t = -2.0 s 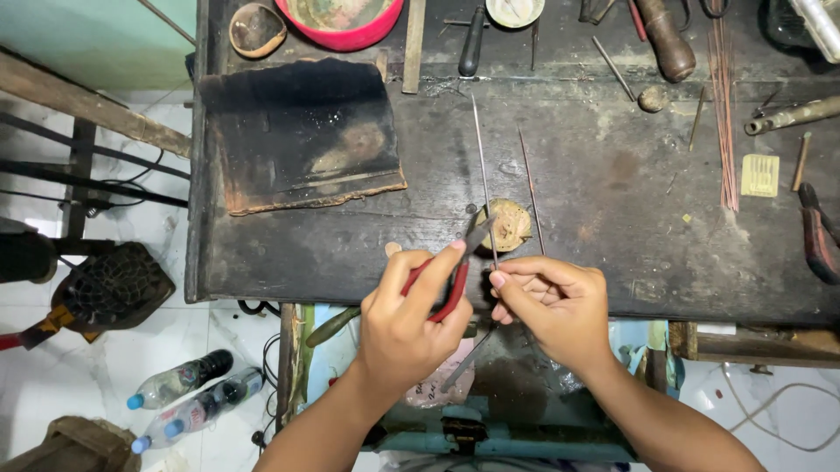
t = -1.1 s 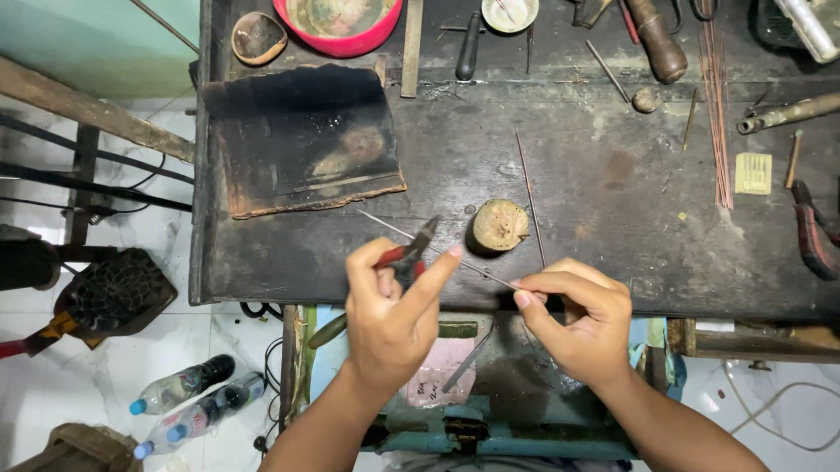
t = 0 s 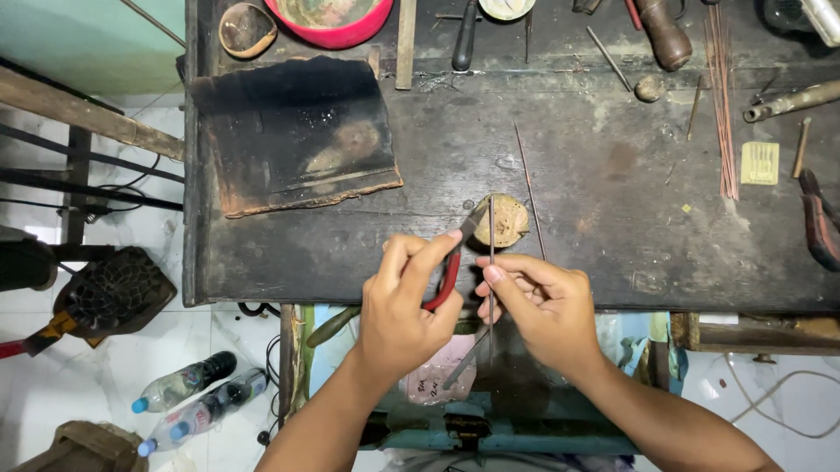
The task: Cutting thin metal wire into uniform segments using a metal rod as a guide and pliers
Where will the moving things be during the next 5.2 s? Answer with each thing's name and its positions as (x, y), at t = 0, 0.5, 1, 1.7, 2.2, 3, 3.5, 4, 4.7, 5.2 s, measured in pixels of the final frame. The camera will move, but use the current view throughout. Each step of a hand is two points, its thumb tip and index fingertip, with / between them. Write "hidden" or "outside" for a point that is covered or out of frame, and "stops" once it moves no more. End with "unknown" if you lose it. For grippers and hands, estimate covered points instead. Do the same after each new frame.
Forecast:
small red-handled cutting pliers: (451, 253) (453, 259) (460, 261) (462, 260) (457, 258) (456, 258) (454, 257) (460, 262) (466, 263) (457, 265)
thin silvery metal rod: (492, 286) (493, 288) (493, 297) (493, 298) (492, 303) (494, 306) (496, 305) (496, 299) stops
left hand: (443, 277)/(458, 238) (444, 280)/(465, 242) (447, 283)/(475, 247) (451, 286)/(475, 247) (446, 283)/(468, 243) (445, 286)/(459, 241) (443, 285)/(457, 243) (447, 285)/(472, 247) (452, 287)/(477, 250) (446, 285)/(470, 250)
right hand: (492, 272)/(480, 265) (493, 274)/(481, 267) (493, 281)/(482, 277) (492, 287)/(480, 282) (492, 292)/(480, 289) (489, 304)/(486, 303) (489, 304)/(490, 303) (495, 290)/(487, 291) (496, 281)/(488, 280) (497, 279)/(487, 281)

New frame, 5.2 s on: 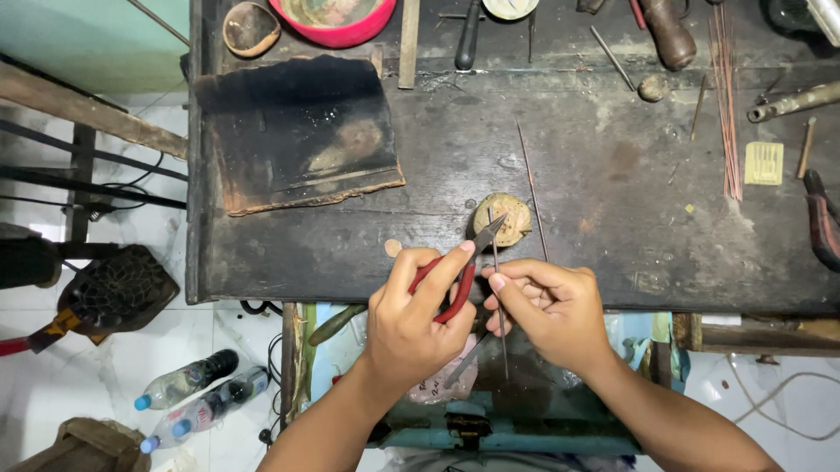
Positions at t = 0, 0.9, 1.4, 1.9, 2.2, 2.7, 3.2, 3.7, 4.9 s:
small red-handled cutting pliers: (459, 264) (468, 263) (456, 257) (462, 261) (466, 259) (465, 261) (432, 244) stops
thin silvery metal rod: (499, 292) (498, 288) (500, 294) (501, 305) (501, 305) (501, 306) (506, 309) (523, 307) (545, 325)
left hand: (448, 284)/(472, 249) (452, 285)/(480, 250) (444, 281)/(465, 244) (446, 282)/(469, 247) (452, 288)/(469, 246) (454, 290)/(470, 245) (467, 288)/(443, 236) (505, 357)/(502, 316) (523, 366)/(536, 329)
right hand: (499, 278)/(489, 280) (499, 275)/(489, 272) (501, 285)/(490, 282) (501, 298)/(493, 297) (495, 300)/(495, 302) (494, 300)/(498, 305) (505, 305)/(504, 307) (542, 290)/(542, 264) (564, 288)/(561, 274)

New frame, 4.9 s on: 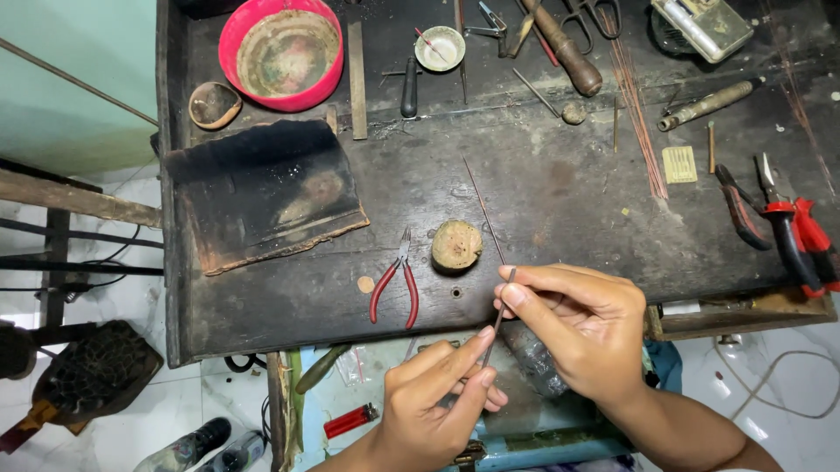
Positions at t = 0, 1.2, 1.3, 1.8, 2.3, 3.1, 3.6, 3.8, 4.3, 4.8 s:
thin silvery metal rod: (496, 329) (453, 307) (458, 309) (476, 314) (492, 328) (495, 323) (492, 323) (485, 326) (459, 356) (454, 360)
left hand: (486, 371)/(489, 333) (360, 331)/(349, 324) (356, 332)/(348, 327) (366, 339)/(363, 337) (398, 362)/(407, 350) (396, 356)/(407, 347) (391, 355)/(403, 348) (384, 355)/(400, 346) (424, 380)/(424, 360) (422, 377)/(424, 364)
right hand: (506, 293)/(502, 281) (571, 294)/(578, 278) (576, 293)/(585, 279) (557, 307)/(570, 290) (549, 315)/(566, 301) (534, 314)/(552, 301) (531, 315)/(547, 302) (532, 320)/(543, 305) (500, 350)/(507, 336) (489, 359)/(495, 339)

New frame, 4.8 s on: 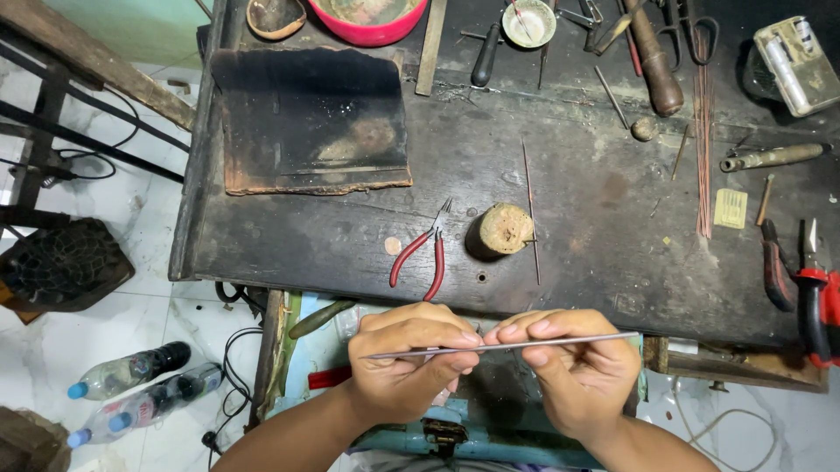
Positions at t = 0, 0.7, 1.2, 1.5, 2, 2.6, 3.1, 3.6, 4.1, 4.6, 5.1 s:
small red-handled cutting pliers: (428, 244) (428, 244) (428, 244) (428, 244) (428, 244) (428, 244) (428, 244) (428, 244) (427, 252) (466, 273) (463, 268)
thin silvery metal rod: (500, 346) (502, 350) (502, 356) (501, 355) (510, 344) (517, 350) (554, 336) (523, 272) (494, 249) stops
left hand: (468, 355)/(474, 343) (483, 361)/(479, 347) (477, 364)/(475, 358) (476, 363)/(474, 357) (485, 364)/(477, 352) (495, 371)/(485, 357) (500, 388)/(518, 372) (508, 341)/(498, 339) (441, 271)/(422, 240) (473, 285)/(484, 245) (471, 281)/(494, 245)
right hand: (532, 354)/(539, 335) (520, 354)/(516, 345) (518, 361)/(515, 349) (519, 362)/(516, 347) (527, 343)/(540, 320) (534, 350)/(547, 330) (567, 331)/(575, 289) (516, 300)/(505, 293) (495, 270)/(486, 261) stops

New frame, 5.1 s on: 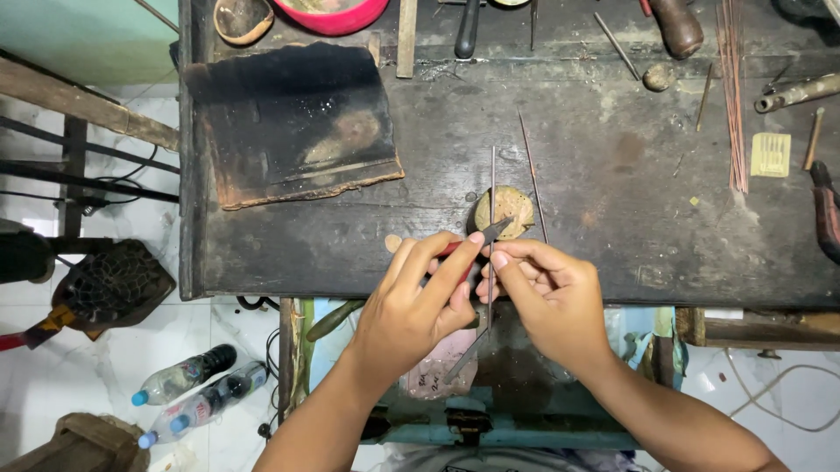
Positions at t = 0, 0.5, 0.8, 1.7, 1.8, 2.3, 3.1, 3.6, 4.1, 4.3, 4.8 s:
small red-handled cutting pliers: (465, 260) (433, 235) stops
thin silvery metal rod: (492, 237) (566, 283) (571, 324) (525, 317) (515, 316) (519, 317) (527, 319) (563, 329) (563, 318) (564, 319) (582, 270)
left hand: (463, 279)/(483, 239) (431, 256)/(433, 213) (464, 330)/(455, 290) (397, 313)/(407, 304) (389, 309)/(399, 300) (385, 310)/(396, 301) (389, 332)/(400, 317) (427, 347)/(432, 334) (431, 343)/(440, 335) (434, 344)/(443, 333) (483, 320)/(485, 324)
right hand: (496, 258)/(486, 249) (540, 294)/(546, 282) (557, 321)/(566, 308) (581, 323)/(594, 308) (590, 324)/(604, 309) (605, 325)/(620, 310) (625, 308)/(646, 294) (575, 321)/(606, 307) (574, 313)/(603, 296) (574, 312)/(604, 297) (580, 270)/(590, 234)

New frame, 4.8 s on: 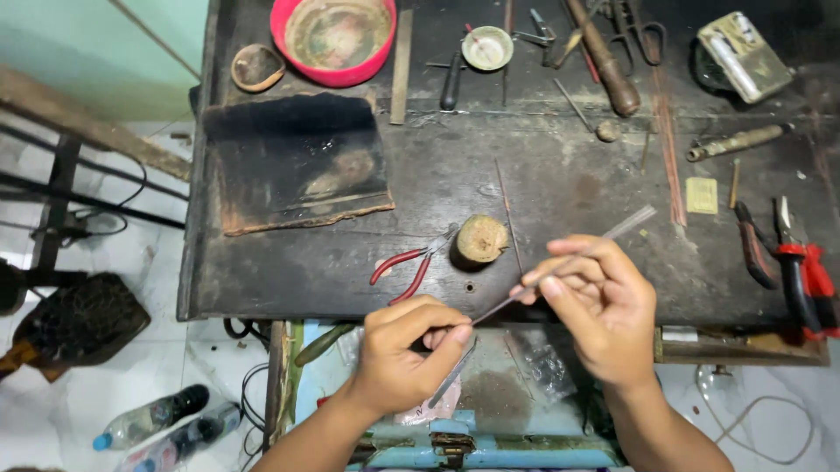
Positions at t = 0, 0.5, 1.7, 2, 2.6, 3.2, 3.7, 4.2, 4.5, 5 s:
thin silvery metal rod: (545, 278) (512, 243) (530, 257) stops
thin copper-colored wire rod: (509, 220) (509, 220) (592, 311) (585, 324) (578, 323) (574, 330) (571, 340) (565, 343) (558, 339) (574, 332)
left hand: (464, 326)/(467, 330) (482, 315)/(475, 331) (487, 361)/(487, 358) (462, 361)/(462, 358) (464, 362)/(461, 362) (453, 360)/(453, 361) (445, 361)/(444, 356) (440, 359)/(441, 352) (437, 349)/(439, 347) (441, 358)/(442, 348)
right hand: (545, 283)/(553, 253) (598, 326)/(594, 327) (537, 344)/(540, 329) (576, 336)/(584, 321) (576, 332)/(585, 319) (596, 333)/(609, 317) (592, 343)/(607, 330) (587, 348)/(606, 337) (585, 345)/(602, 335) (603, 334)/(622, 321)

